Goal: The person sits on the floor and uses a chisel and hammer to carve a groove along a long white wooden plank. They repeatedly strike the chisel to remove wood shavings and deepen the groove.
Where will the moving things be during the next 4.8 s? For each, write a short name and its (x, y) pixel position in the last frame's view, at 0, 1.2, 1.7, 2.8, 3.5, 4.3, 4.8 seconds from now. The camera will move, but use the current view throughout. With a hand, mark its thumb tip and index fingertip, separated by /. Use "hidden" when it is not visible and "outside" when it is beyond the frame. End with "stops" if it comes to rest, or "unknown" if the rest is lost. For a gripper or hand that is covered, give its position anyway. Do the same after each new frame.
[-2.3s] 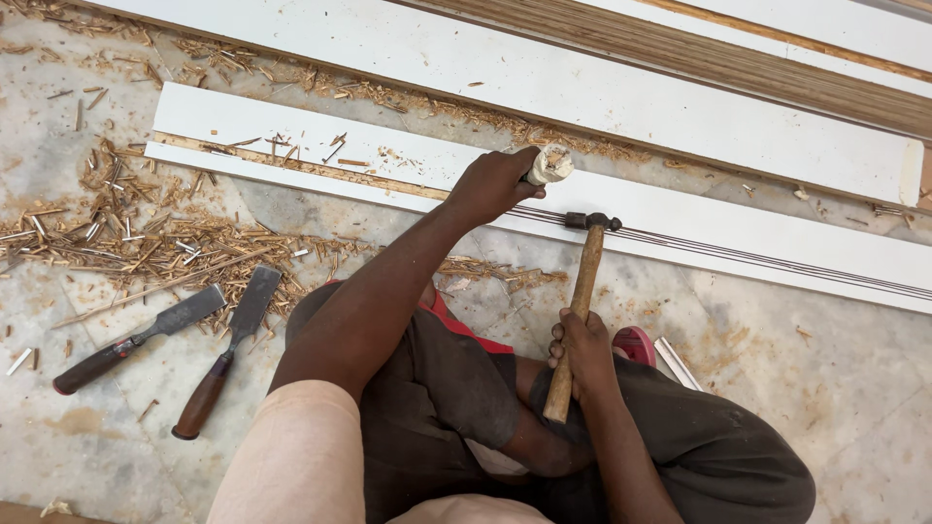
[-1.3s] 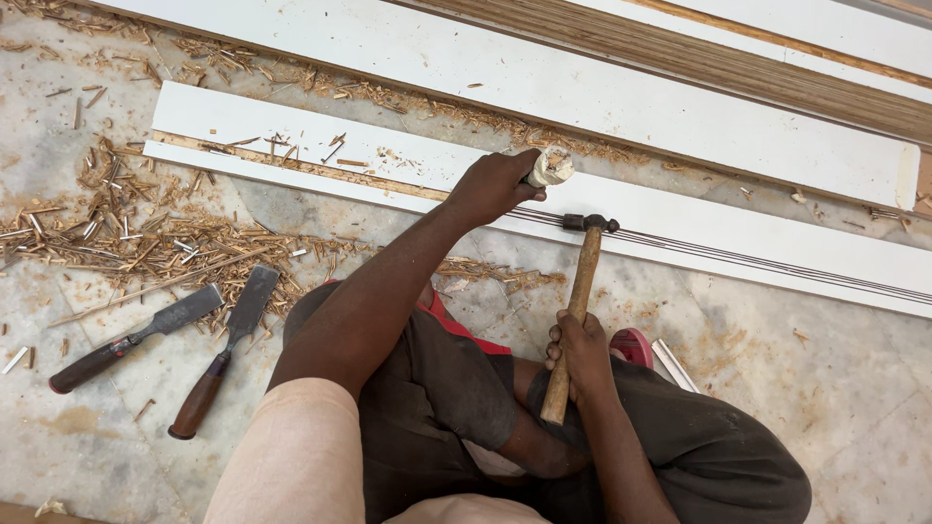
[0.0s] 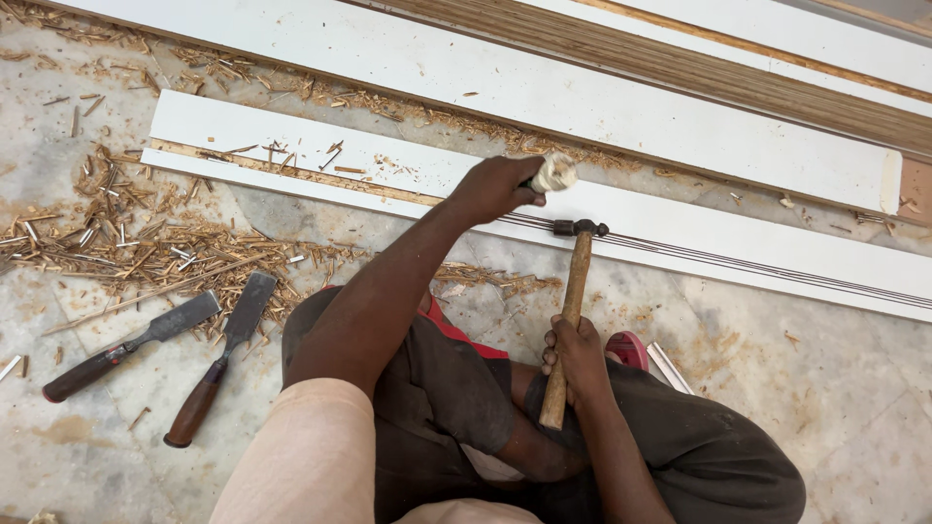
wooden-handled ball-peen hammer: (572, 304) (600, 284) (612, 286) (660, 303) (707, 317) (651, 300) (609, 300)
chisel with white-capped handle: (536, 183) (529, 186) (536, 186) (524, 201) (507, 169) (497, 166) (475, 167)
left hand: (545, 202)/(541, 177) (544, 201)/(536, 179) (546, 201)/(536, 178) (523, 213)/(524, 197) (512, 187)/(512, 162) (511, 180)/(513, 150) (494, 178)/(487, 165)
right hand: (555, 316)/(557, 324) (577, 313)/(582, 316) (602, 314)/(609, 310) (638, 329)/(632, 325) (674, 324)/(667, 327) (623, 321)/(619, 322) (585, 328)/(582, 327)

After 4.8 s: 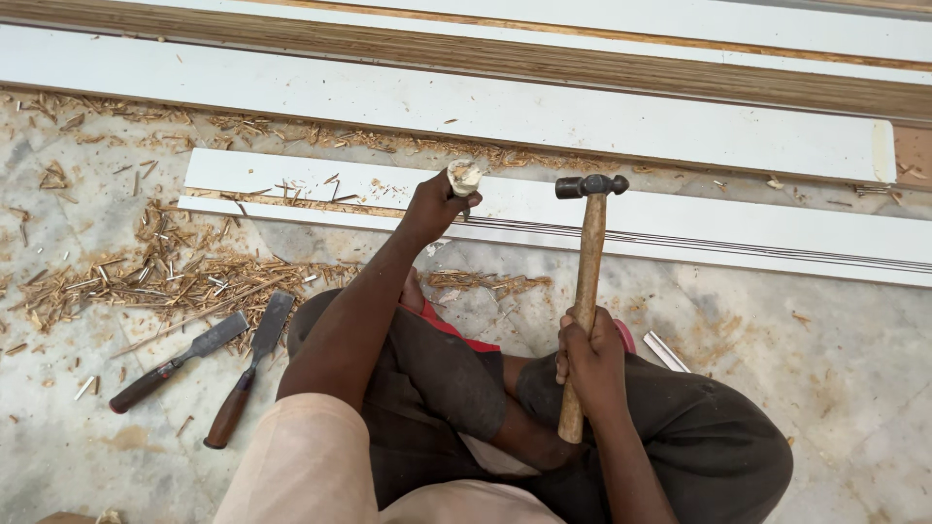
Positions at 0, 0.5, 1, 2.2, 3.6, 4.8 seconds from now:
wooden-handled ball-peen hammer: (587, 291) (581, 297) (572, 300) (600, 234) (613, 279) (581, 281)
chisel with white-capped handle: (460, 191) (446, 195) (448, 196) (485, 196) (507, 203) (503, 202)
left hand: (477, 198)/(471, 188) (457, 201)/(459, 194) (463, 201)/(463, 192) (494, 210)/(494, 185) (506, 216)/(503, 201) (504, 217)/(499, 201)
right hand: (566, 320)/(566, 321) (562, 326)/(564, 326) (554, 327)/(555, 327) (572, 292)/(579, 295) (577, 305)/(579, 305) (556, 304)/(556, 308)

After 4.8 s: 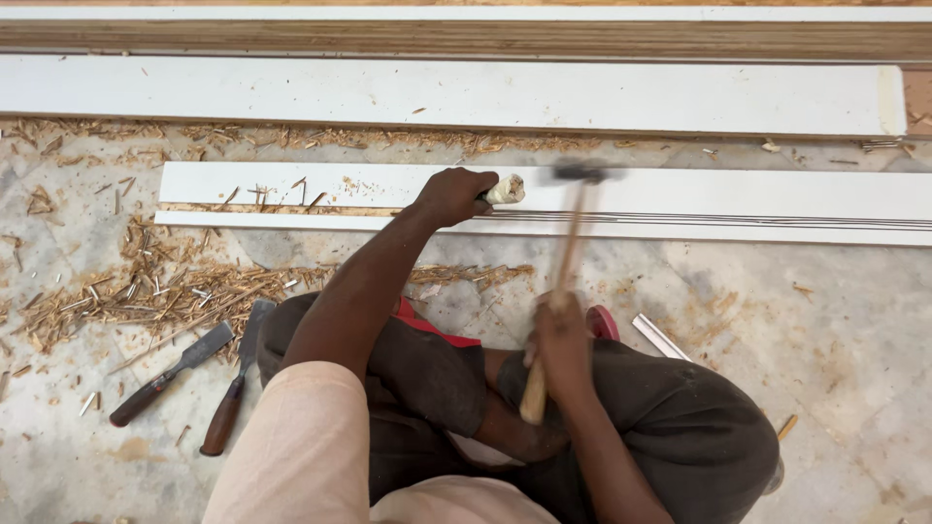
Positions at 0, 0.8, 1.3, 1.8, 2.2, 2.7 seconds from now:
wooden-handled ball-peen hammer: (564, 277) (583, 270) (517, 302) (553, 288) (541, 300) (544, 298)
chisel with white-capped handle: (486, 196) (480, 197) (451, 208) (414, 181) (425, 180) (436, 178)
left hand: (488, 212)/(482, 196) (478, 212)/(472, 195) (457, 214)/(454, 199) (427, 192)/(416, 174) (442, 184)/(434, 170) (452, 183)/(443, 160)
right hand: (538, 303)/(539, 307) (552, 293)/(552, 296) (499, 315)/(504, 321) (537, 300)/(539, 310) (525, 307)/(530, 317) (528, 309)/(534, 317)

